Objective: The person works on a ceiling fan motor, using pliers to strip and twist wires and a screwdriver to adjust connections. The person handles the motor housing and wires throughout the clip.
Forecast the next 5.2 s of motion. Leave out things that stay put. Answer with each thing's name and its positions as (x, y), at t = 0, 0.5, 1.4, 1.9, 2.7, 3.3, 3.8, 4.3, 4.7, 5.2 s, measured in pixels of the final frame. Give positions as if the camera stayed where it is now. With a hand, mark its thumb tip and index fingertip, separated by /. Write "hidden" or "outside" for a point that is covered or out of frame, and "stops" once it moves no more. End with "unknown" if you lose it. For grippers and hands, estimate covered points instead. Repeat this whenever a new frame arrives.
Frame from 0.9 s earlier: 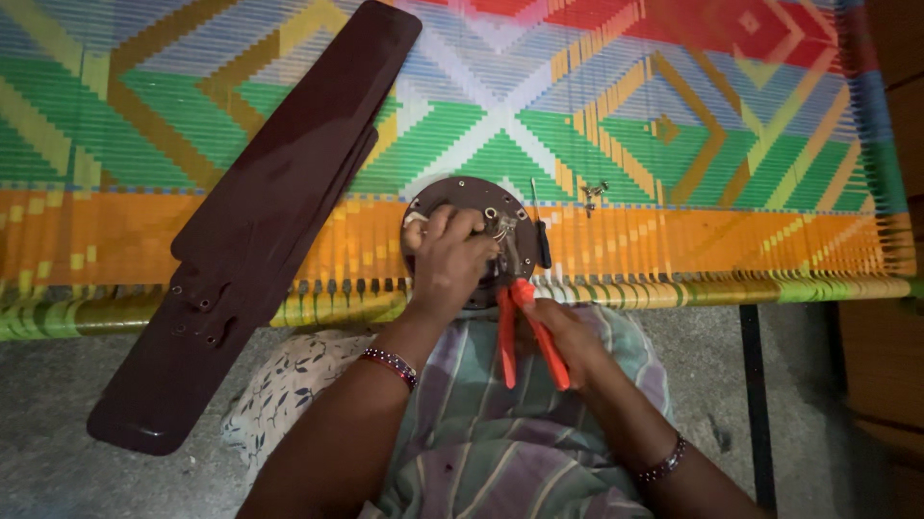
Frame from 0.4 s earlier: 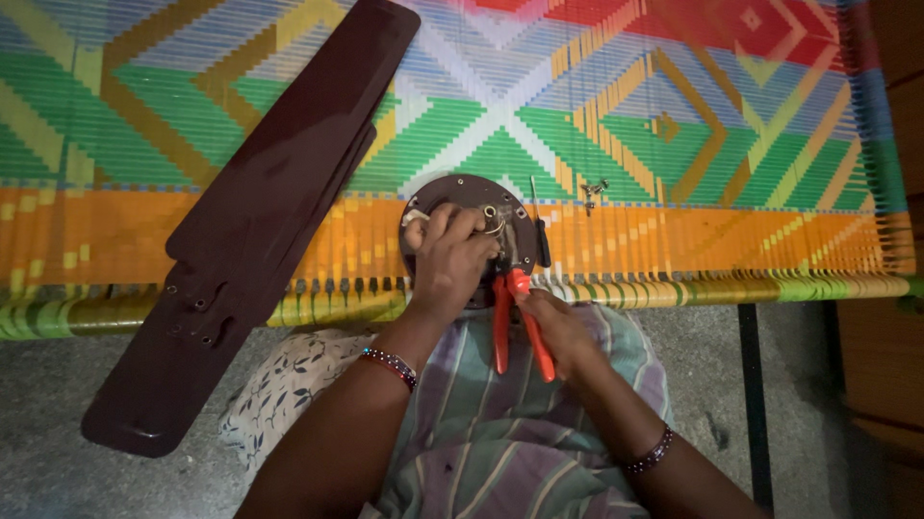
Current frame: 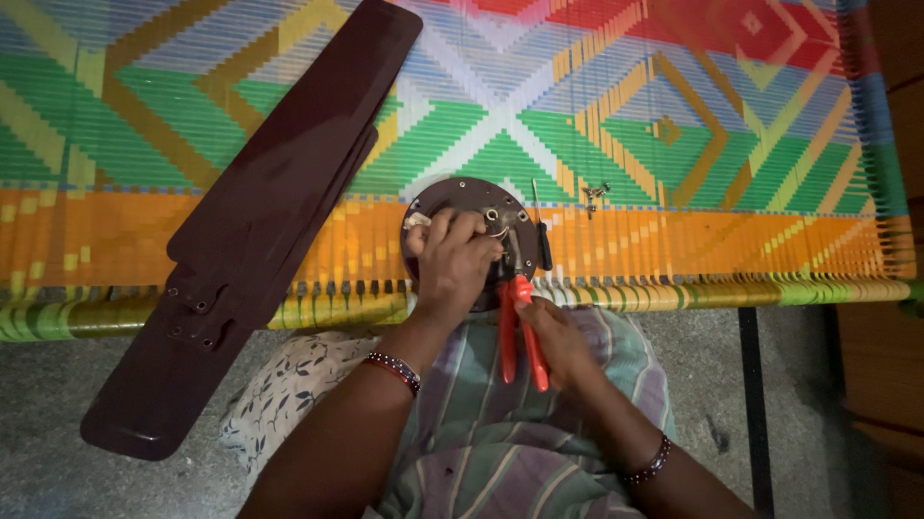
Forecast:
red-handled pliers: (517, 298) (520, 299) (519, 293) (519, 294) (518, 293) (519, 293) (518, 294) (522, 297) (640, 279) (619, 263)
thin fan motor wires: (500, 234) (501, 235) (501, 233) (503, 233) (503, 232) (503, 233) (501, 234) (500, 233) (506, 249) (520, 257)
left hand: (495, 247)/(495, 250) (497, 253)/(499, 252) (489, 254)/(498, 252) (490, 251)/(497, 254) (493, 250)/(496, 252) (492, 248)/(496, 252) (490, 251)/(496, 252) (493, 248)/(497, 249) (478, 253)/(491, 250) (484, 283)/(498, 270)
right hand: (522, 304)/(515, 314) (527, 298)/(514, 311) (526, 294)/(516, 306) (525, 295)/(512, 303) (517, 291)/(515, 306) (526, 293)/(517, 301) (524, 295)/(516, 307) (535, 298)/(516, 299) (644, 281)/(635, 283) (607, 271)/(618, 266)

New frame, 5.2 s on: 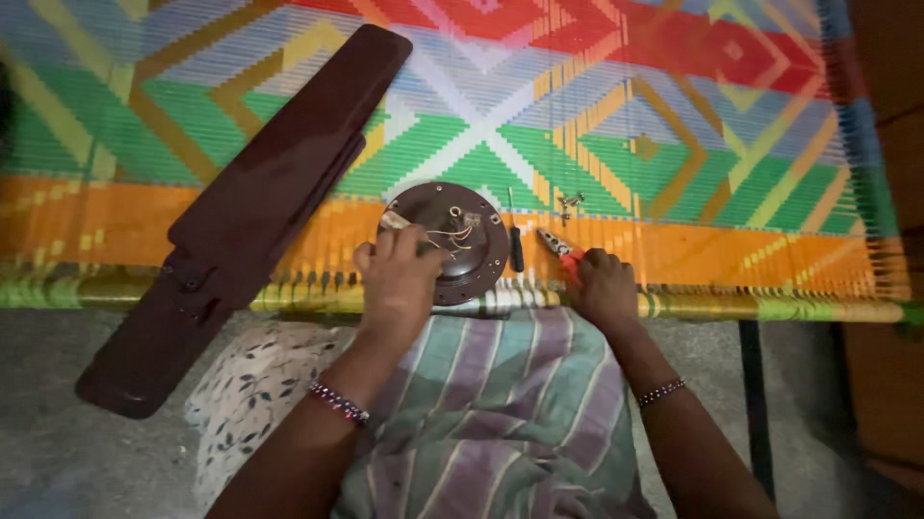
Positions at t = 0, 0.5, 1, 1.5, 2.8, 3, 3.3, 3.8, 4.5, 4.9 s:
left hand: (433, 270)/(447, 259) (443, 272)/(452, 257) (456, 260)/(458, 255) (455, 255)/(461, 244) (444, 255)/(459, 244) (447, 252)/(457, 242) (452, 255)/(458, 245) (450, 252)/(457, 245) (455, 255)/(460, 243) (453, 259)/(464, 251)
right hand: (568, 273)/(580, 268) (556, 254)/(558, 255) (483, 263)/(478, 248) (474, 264)/(472, 256) (473, 258)/(474, 247) (470, 258)/(475, 250) (476, 256)/(474, 254) (480, 259)/(481, 251) (474, 259)/(474, 260) (477, 261)/(479, 266)

